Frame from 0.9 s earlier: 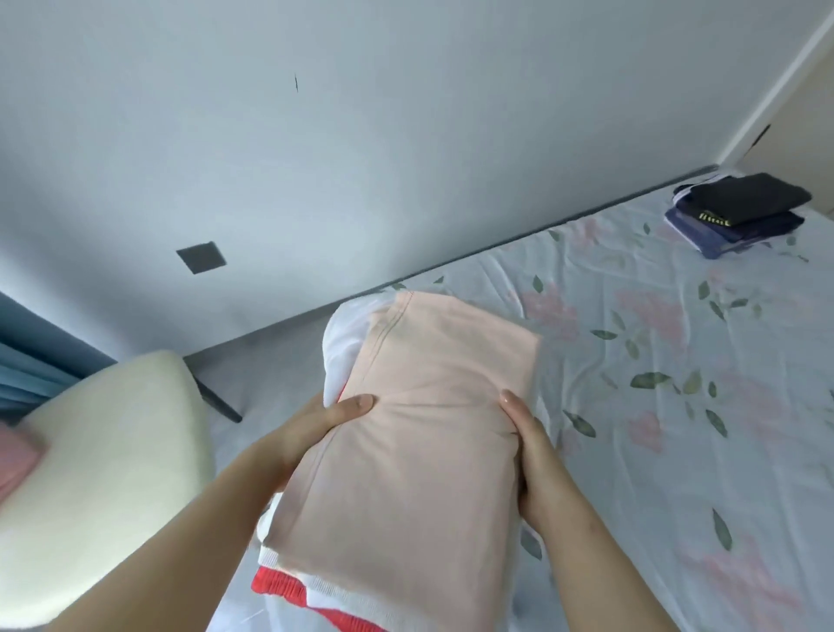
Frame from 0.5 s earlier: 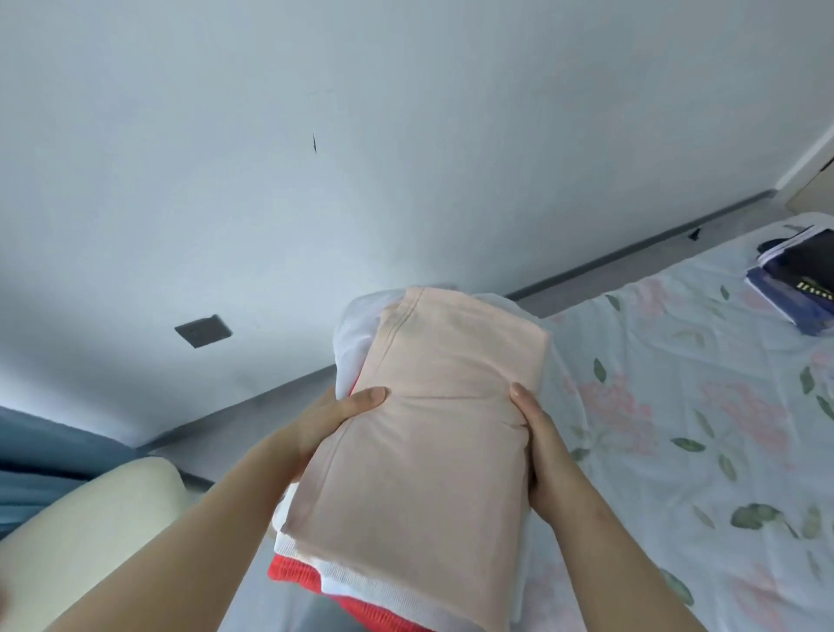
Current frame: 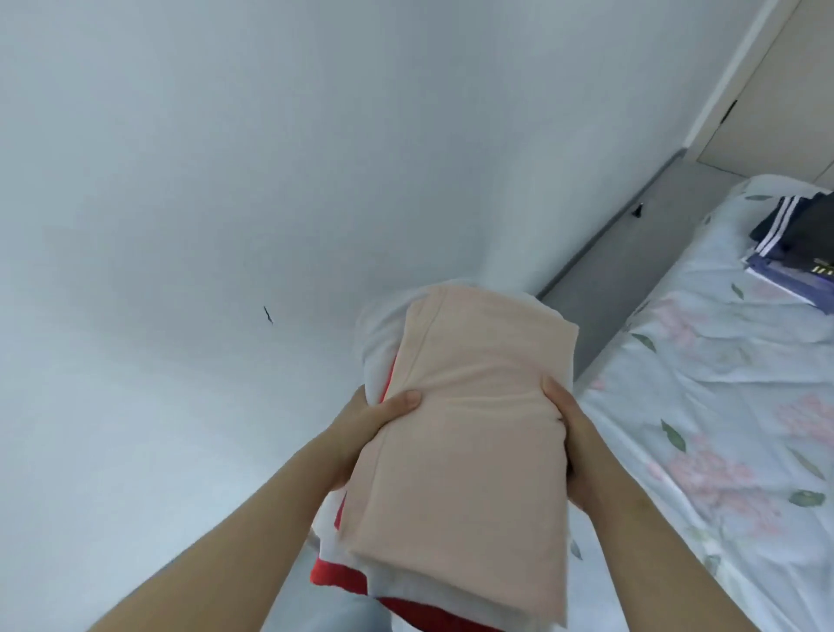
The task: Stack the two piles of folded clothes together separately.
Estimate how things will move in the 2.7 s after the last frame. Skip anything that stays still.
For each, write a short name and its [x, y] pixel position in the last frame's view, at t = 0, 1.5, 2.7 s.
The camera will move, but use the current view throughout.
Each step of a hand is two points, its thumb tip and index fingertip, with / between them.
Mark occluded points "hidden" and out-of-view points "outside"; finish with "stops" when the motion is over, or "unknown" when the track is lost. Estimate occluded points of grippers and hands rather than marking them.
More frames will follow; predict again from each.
pile of folded peach, white and red clothes: [456, 456] [794, 267] [803, 321]
left hand: [423, 396]/[413, 377] [780, 242]/[738, 264] [806, 278]/outside
right hand: [535, 378]/[504, 388] outside outside

